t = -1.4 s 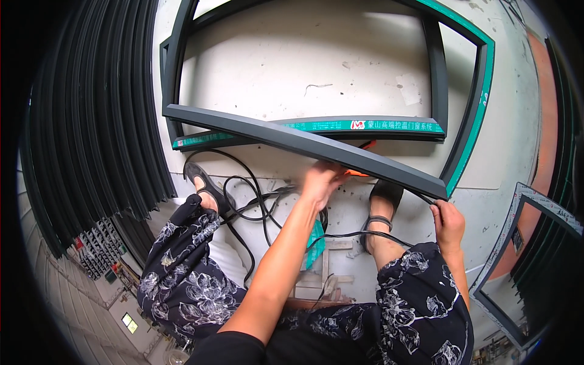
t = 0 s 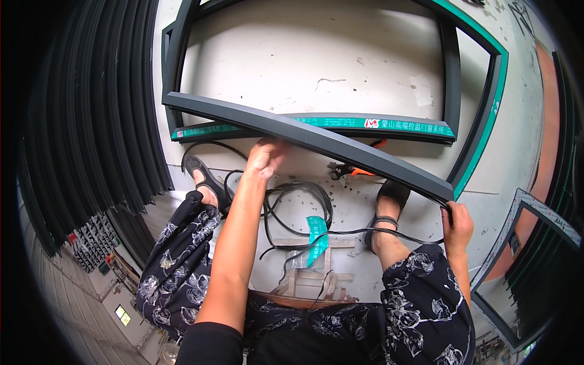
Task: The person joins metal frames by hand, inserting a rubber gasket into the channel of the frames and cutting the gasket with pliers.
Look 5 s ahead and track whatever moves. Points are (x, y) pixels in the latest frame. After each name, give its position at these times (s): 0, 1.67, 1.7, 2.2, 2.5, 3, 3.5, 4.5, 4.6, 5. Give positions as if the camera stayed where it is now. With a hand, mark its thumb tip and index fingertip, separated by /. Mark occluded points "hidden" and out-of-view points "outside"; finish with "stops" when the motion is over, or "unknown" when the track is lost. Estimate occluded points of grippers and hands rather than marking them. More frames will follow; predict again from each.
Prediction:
dark metal window frame with green tape: (310, 139) (230, 92) (220, 98) (227, 94) (239, 86) (239, 89) (241, 92) (244, 98) stops
black rubber gasket strip: (440, 203) (316, 194) (312, 199) (338, 194) (327, 205) (318, 208) (323, 207) stops
right hand: (445, 209)/(450, 206) (322, 183)/(311, 172) (321, 194)/(307, 183) (361, 207)/(353, 197) (342, 220)/(334, 220) (332, 224)/(323, 225) (338, 221)/(326, 221) (338, 213)/(326, 211) stops

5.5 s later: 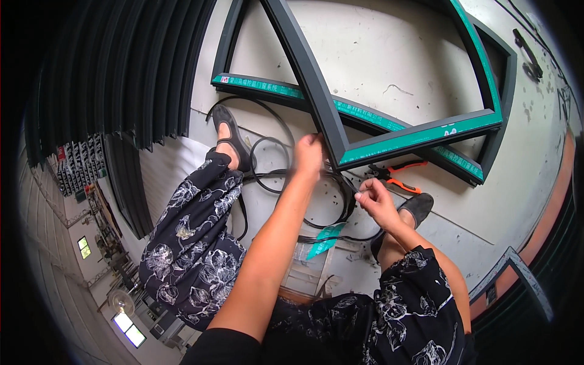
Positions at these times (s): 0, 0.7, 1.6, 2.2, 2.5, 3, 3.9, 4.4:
black rubber gasket strip: (349, 185) (332, 188) (339, 190) (342, 195) (343, 193) (332, 176) stops
orange-handled cutting pliers: (391, 176) (391, 176) (391, 176) (398, 176) (397, 176) (361, 185) (356, 183) (355, 183)
left hand: (321, 135)/(328, 138) (326, 141)/(332, 141) (331, 163)/(340, 170) (336, 174)/(342, 177) (336, 174)/(341, 177) (326, 176)/(326, 176) stops
right hand: (358, 195)/(360, 192) (338, 196)/(334, 205) (347, 196)/(349, 195) (410, 190)/(408, 168) (408, 184)/(408, 167) (373, 202)/(362, 184) (369, 196)/(360, 179) (369, 196)/(362, 182)

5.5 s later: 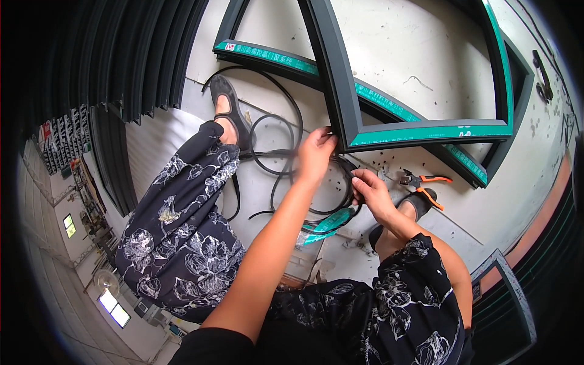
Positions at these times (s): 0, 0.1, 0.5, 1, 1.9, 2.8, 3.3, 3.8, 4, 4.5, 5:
dark metal window frame with green tape: (332, 57) (331, 56) (332, 59) (333, 60) (334, 61) (335, 62) (336, 62) (311, 54) (297, 50) (312, 45) (315, 41)
black rubber gasket strip: (347, 166) (345, 167) (346, 169) (348, 165) (356, 158) (360, 159) (362, 160) (366, 167) (372, 163) (386, 198) (385, 198)
left hand: (333, 135)/(330, 131) (332, 131)/(335, 128) (337, 135)/(342, 133) (331, 131)/(338, 132) (336, 149)/(341, 149) (345, 157)/(347, 152) (351, 155)/(352, 151) (318, 153)/(317, 144) (300, 149)/(300, 139) (296, 147)/(296, 135) (297, 144)/(296, 134)
right hand: (354, 179)/(350, 178) (352, 179)/(347, 178) (355, 179)/(347, 183) (357, 175)/(352, 173) (367, 162)/(369, 158) (372, 162)/(370, 155) (372, 160)/(369, 152) (390, 187)/(392, 175) (417, 183)/(420, 176) (420, 154)/(423, 152) (419, 154)/(423, 154)

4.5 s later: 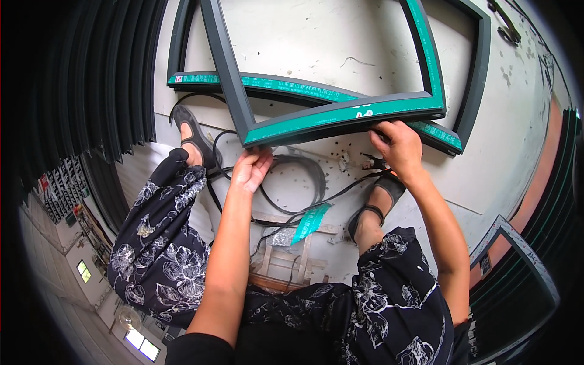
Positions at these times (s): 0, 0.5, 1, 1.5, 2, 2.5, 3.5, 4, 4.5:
black rubber gasket strip: (351, 187) (351, 187) (324, 143) (326, 138) (325, 151) (328, 143) (348, 186) (358, 170) (363, 171)
left hand: (258, 155)/(257, 144) (258, 153)/(256, 143) (255, 152)/(255, 144) (257, 151)/(257, 143) (259, 155)/(258, 143) (257, 154)/(256, 143) (259, 154)/(257, 144) (356, 175)/(356, 159) (353, 177)/(349, 170)
right hand: (373, 134)/(377, 130) (373, 134)/(377, 133) (380, 146)/(373, 138) (374, 141)/(380, 139) (378, 155)/(378, 150) (377, 142)/(378, 138) (375, 135)/(378, 133) (367, 175)/(368, 172) (375, 166)/(376, 162)

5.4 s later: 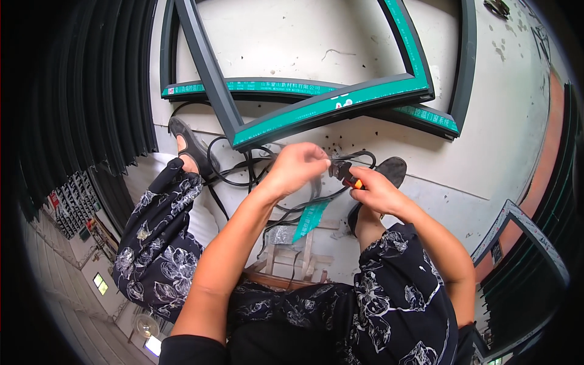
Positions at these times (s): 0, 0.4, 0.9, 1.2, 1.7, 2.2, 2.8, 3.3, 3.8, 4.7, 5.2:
black rubber gasket strip: (332, 162) (333, 159) (340, 157) (337, 140) (334, 134) (318, 130) (320, 128) (319, 127) (320, 127) (302, 167) (300, 164)
orange-handled cutting pliers: (350, 177) (350, 172) (357, 167) (415, 142) (414, 150) stops
left hand: (329, 163)/(326, 163) (327, 167)/(321, 168) (333, 166)/(327, 166) (337, 147)/(338, 136) (321, 144)/(323, 133) (308, 140)/(310, 133) (306, 140)/(308, 134) (306, 141)/(308, 134) (308, 139)/(309, 132) (273, 95)/(269, 111) (274, 95)/(271, 110)
right hand: (355, 194)/(347, 179) (353, 184)/(350, 172) (366, 175)/(369, 166) (408, 165)/(415, 150) (330, 139)/(324, 137) (334, 123)/(327, 131) (336, 121)/(331, 128) (338, 118)/(334, 117) (333, 120)/(330, 122) (333, 125)/(332, 125) (321, 126)/(322, 123)

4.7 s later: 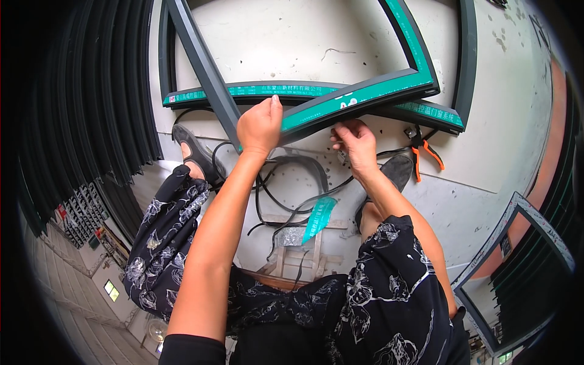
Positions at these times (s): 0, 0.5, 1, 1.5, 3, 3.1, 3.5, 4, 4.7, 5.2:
black rubber gasket strip: (310, 169) (308, 165) (307, 164) (305, 164) (284, 205) (283, 205) (283, 205) (285, 203) (305, 166) (309, 166)
right hand: (339, 125)/(338, 125) (327, 127)/(328, 123) (319, 128)/(319, 125) (308, 133)/(308, 130) (280, 143)/(283, 136) (278, 143)/(281, 139) (273, 146)/(276, 143) (264, 152)/(267, 146) (297, 139)/(299, 134) (361, 113)/(360, 117)

